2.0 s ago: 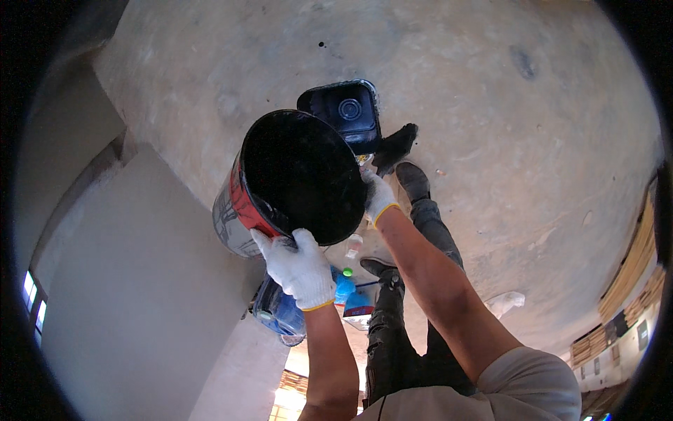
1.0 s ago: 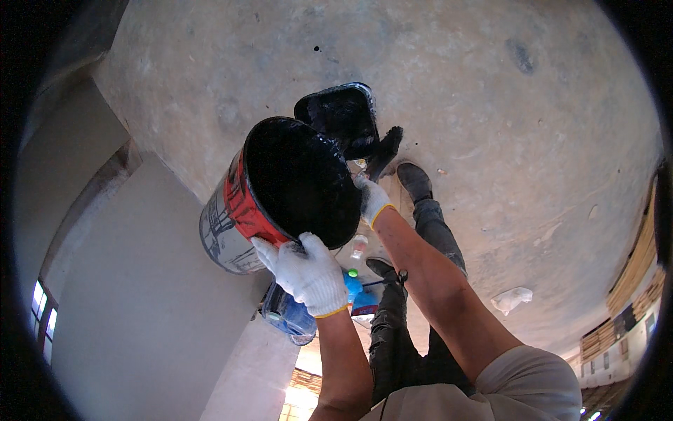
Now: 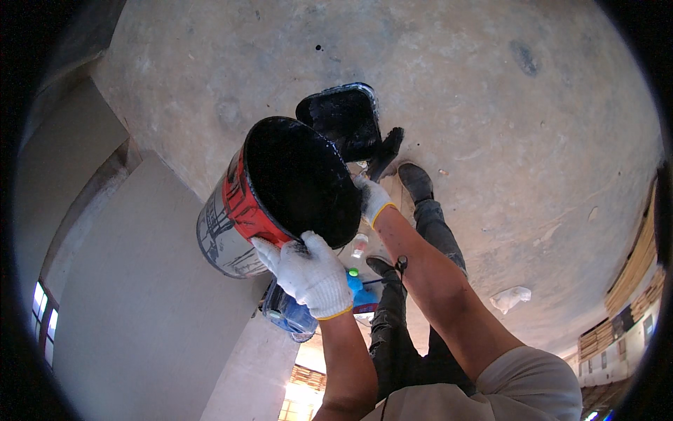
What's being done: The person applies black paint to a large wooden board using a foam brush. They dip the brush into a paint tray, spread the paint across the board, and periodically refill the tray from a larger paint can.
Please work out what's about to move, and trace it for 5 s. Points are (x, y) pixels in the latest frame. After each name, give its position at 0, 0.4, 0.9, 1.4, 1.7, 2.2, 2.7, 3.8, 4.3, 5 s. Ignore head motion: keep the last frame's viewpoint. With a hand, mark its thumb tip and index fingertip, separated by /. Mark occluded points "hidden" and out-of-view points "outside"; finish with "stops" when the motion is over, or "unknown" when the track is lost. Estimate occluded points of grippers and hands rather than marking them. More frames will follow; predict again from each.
large red and grey paint can: (279, 196) (276, 195) (275, 196) (273, 195) (276, 190) (272, 195) (272, 197) (280, 205) (288, 237) (302, 236)
wide black paint brush: (386, 154) (386, 154) (386, 154) (386, 154) (389, 151) (386, 153) (386, 154) (382, 141) (363, 184) (377, 176)
left hand: (302, 236)/(301, 245) (307, 232)/(299, 242) (313, 229)/(302, 240) (317, 230)/(310, 240) (324, 229)/(315, 239) (329, 232)/(322, 241) (335, 236)/(329, 244) (277, 269)/(270, 262) (300, 273)/(296, 268) (315, 271)/(316, 264)
right hand: (353, 175)/(344, 175) (354, 176)/(343, 175) (355, 176)/(340, 174) (355, 175)/(340, 174) (364, 168)/(355, 156) (356, 201)/(348, 193) (360, 196)/(352, 190) (355, 172)/(348, 174) (358, 218)/(359, 217) (382, 213)/(388, 214)

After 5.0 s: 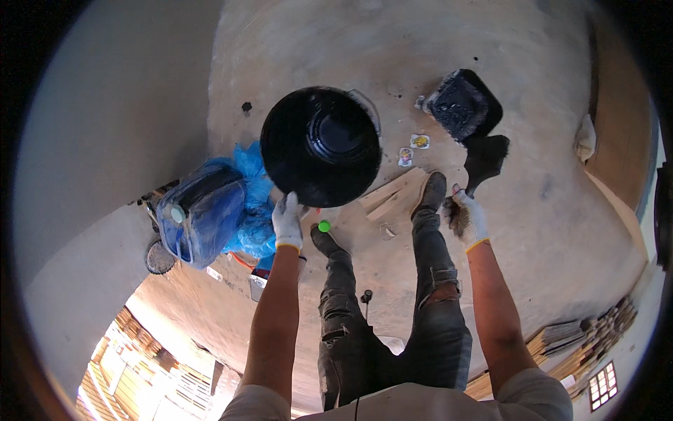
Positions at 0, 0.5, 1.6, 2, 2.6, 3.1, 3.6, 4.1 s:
large red and grey paint can: (321, 147) (303, 157) stops
square paint-stained tub (paint tray): (462, 106) (462, 106) (466, 107) (511, 107) (639, 106) hidden hidden hidden
wide black paint brush: (485, 161) (493, 137) (495, 120) (523, 116) hidden hidden hidden hidden
left hand: (292, 195)/(290, 189) (262, 231)/(280, 213) (422, 118)/(437, 116) (467, 116)/(473, 104) (596, 47)/(601, 72) unknown
right hand: (457, 187)/(453, 192) (483, 163)/(484, 169) (495, 146)/(487, 139) (521, 140)/(513, 129) unknown

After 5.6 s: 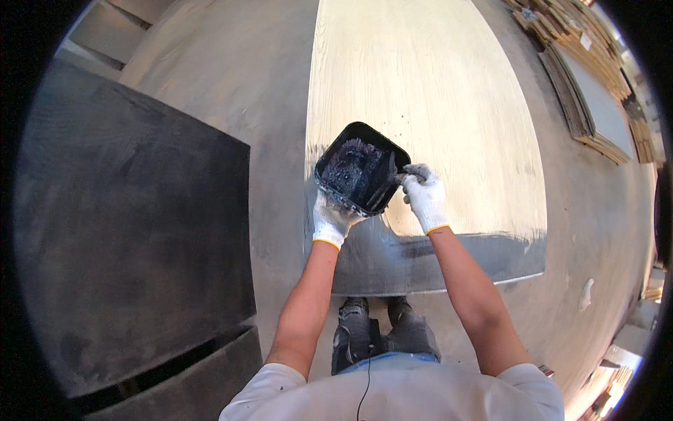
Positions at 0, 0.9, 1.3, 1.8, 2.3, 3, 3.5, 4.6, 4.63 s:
square paint-stained tub (paint tray): (362, 169) (339, 98) (340, 105) stops
wide black paint brush: (384, 181) (410, 203) (409, 207) (397, 208) (477, 211) (456, 206) (517, 230) (535, 233) (536, 223)
left hand: (319, 183)/(342, 176) (302, 118)/(322, 117) (298, 215)/(314, 212) (373, 328)/(383, 327) (416, 322)/(417, 323) (435, 316)/(436, 319) (436, 319)/(437, 323) (431, 318)/(431, 321) (432, 318)/(432, 322)
right hand: (406, 176)/(404, 171) (448, 214)/(446, 207) (445, 217)/(443, 211) (427, 212)/(417, 202) (500, 219)/(491, 208) (474, 223)/(464, 211) (531, 247)/(524, 234) (541, 249)/(541, 240) (542, 240)/(543, 231)

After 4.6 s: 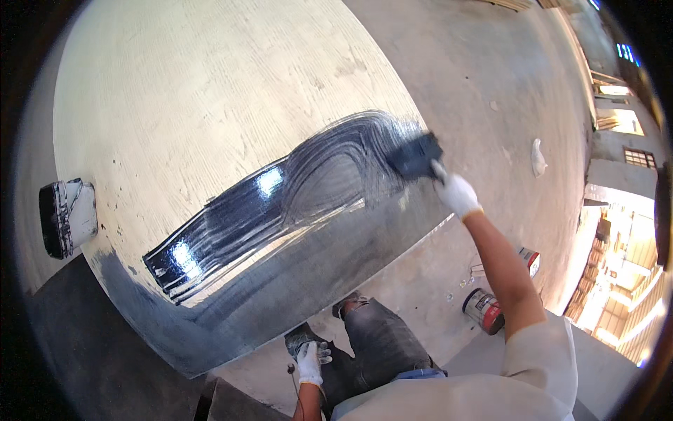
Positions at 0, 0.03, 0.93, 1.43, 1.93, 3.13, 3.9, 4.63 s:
wide black paint brush: (416, 158) (411, 142) (398, 119) (428, 173) (388, 172) (314, 190) (301, 241) (151, 268)
left hand: (313, 342)/(317, 343) (314, 341)/(319, 342) (329, 334)/(333, 335) (328, 332)/(333, 333) (327, 334)/(332, 334) (317, 343)/(321, 342) (311, 346)/(317, 345) (297, 349)/(305, 346)
right hand: (437, 182)/(433, 163) (433, 166)/(430, 148) (426, 136)/(419, 123) (446, 197)/(443, 179) (410, 213)/(409, 193) (350, 223)/(340, 204) (343, 259)/(319, 241) (173, 268)/(161, 257)

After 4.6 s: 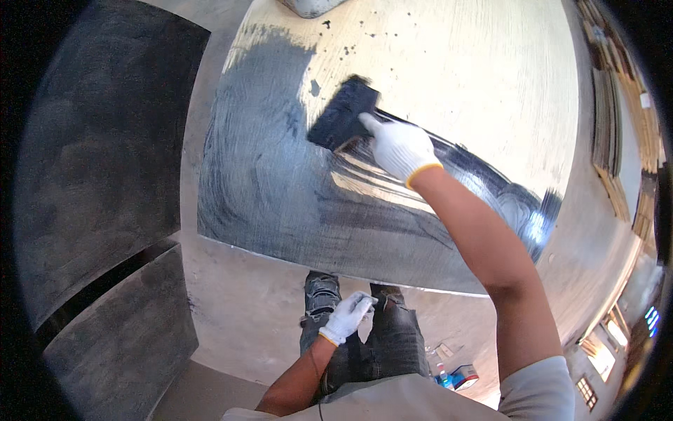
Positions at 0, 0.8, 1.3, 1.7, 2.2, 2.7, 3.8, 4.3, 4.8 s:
wide black paint brush: (345, 115) (349, 116) (356, 150) (461, 270) (438, 377) (396, 343) (400, 305) (418, 300) (457, 274)
left hand: (369, 302)/(374, 303) (336, 292)/(342, 296) (317, 295)/(323, 298) (324, 309)/(326, 312) (309, 320)/(306, 320) (310, 306)/(305, 306) (318, 319)/(316, 318) (316, 309)/(314, 309) (318, 305)/(318, 307)
right hand: (380, 143)/(368, 121) (389, 160)/(378, 123) (381, 202)/(399, 169) (433, 301)/(438, 289) (424, 371)/(424, 364) (387, 346)/(382, 340) (383, 321)/(386, 324) (402, 320)/(407, 322) (440, 308)/(453, 299)

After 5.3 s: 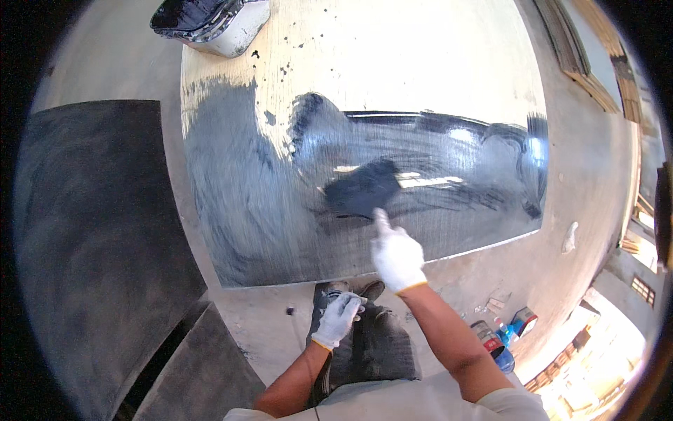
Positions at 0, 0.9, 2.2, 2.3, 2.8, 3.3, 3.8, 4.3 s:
wide black paint brush: (364, 191) (389, 201) (450, 126) (393, 142) (343, 175) (358, 219) (352, 181) (308, 163)
left hand: (356, 300)/(362, 301) (360, 296)/(365, 298) (386, 301)/(389, 301) (393, 298)/(396, 298) (402, 294)/(404, 294) (382, 301)/(387, 301) (309, 308)/(317, 307) (252, 306)/(260, 306)
right hand: (381, 240)/(385, 213) (390, 251)/(394, 221) (460, 169)/(455, 148) (427, 179)/(414, 160) (385, 208)/(370, 187) (386, 249)/(376, 223) (370, 219)/(372, 191) (321, 195)/(328, 169)

